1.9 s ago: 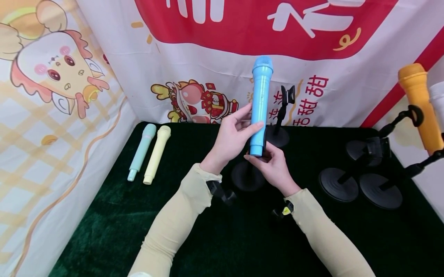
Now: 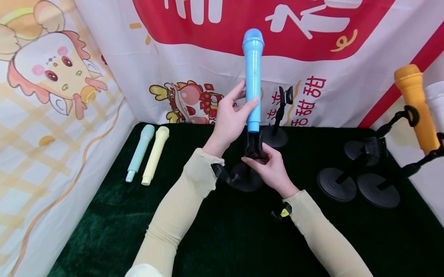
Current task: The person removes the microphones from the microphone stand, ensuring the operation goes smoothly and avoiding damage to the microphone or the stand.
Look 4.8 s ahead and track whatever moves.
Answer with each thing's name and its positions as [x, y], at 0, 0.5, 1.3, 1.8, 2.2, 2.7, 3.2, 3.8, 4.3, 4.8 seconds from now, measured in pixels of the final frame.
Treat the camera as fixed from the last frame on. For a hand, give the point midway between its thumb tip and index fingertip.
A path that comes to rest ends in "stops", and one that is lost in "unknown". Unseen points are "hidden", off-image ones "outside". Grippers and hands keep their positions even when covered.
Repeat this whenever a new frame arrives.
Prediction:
blue toy microphone: [253, 80] [239, 71] [226, 94] [220, 105] [217, 113] [211, 124] [203, 132] [187, 143] [174, 153] [168, 155]
left hand: [250, 88] [236, 82] [222, 102] [215, 114] [212, 121] [206, 130] [199, 137] [183, 148] [169, 155] [162, 156]

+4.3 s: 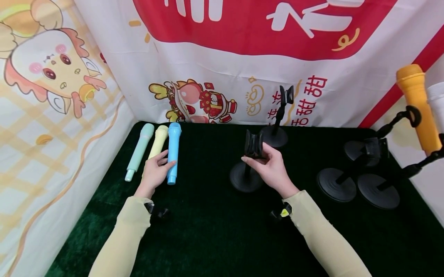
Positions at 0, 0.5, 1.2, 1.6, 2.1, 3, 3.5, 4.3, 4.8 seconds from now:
blue toy microphone: [173, 152] [168, 154] [165, 154] stops
left hand: [169, 155] [161, 155] [158, 152] [176, 141] [198, 137] [230, 140] [250, 141] stops

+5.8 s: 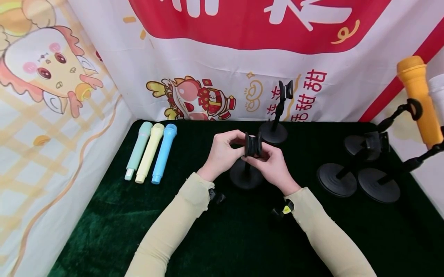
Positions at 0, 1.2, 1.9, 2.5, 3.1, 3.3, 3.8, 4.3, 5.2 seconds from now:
black round-base microphone stand: [249, 163] [250, 163] [283, 154] [307, 140] [313, 120] stops
left hand: [248, 142] [252, 142] [246, 148] [243, 152] stops
right hand: [242, 151] [243, 161] [275, 153] [301, 138] [306, 121] [306, 118] [308, 117] [319, 110] [345, 112]

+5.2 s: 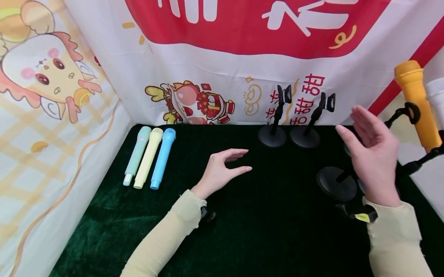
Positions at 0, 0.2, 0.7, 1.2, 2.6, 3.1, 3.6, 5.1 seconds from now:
white toy microphone: [438, 105] [438, 105] [438, 105] [438, 105] [441, 108] hidden hidden [302, 114]
black round-base microphone stand: [402, 172] [402, 172] [402, 172] [402, 172] [399, 176] [404, 176] [399, 172] [290, 154]
left hand: [245, 158] [245, 158] [245, 158] [246, 156] [246, 157] [246, 157] [246, 156] [242, 134]
right hand: [344, 117] [364, 120] [396, 142] [396, 164] [403, 158] [409, 156] [403, 149] [281, 143]

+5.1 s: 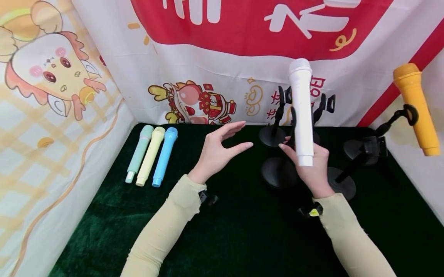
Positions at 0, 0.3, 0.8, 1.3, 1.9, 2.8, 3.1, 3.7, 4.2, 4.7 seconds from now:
white toy microphone: [302, 112] [286, 111] [271, 110] [272, 113] [272, 114] [273, 112] [272, 109] [272, 103] stops
black round-base microphone stand: [290, 152] [276, 151] [264, 148] stops
left hand: [244, 133] [246, 133] [248, 132] [253, 128] [265, 112] [268, 107] [268, 104] [268, 98] stops
right hand: [281, 142] [269, 140] [256, 138] [257, 141] stops

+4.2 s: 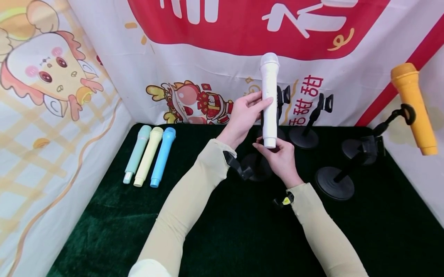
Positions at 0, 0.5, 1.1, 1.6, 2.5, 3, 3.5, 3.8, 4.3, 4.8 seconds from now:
white toy microphone: [270, 100] [270, 101] [270, 101] [270, 101] [271, 99] [270, 95] [270, 92] stops
left hand: [266, 95] [265, 98] [263, 110] [264, 112] [265, 109] [265, 103] [266, 100] [265, 98] [265, 105] [265, 106]

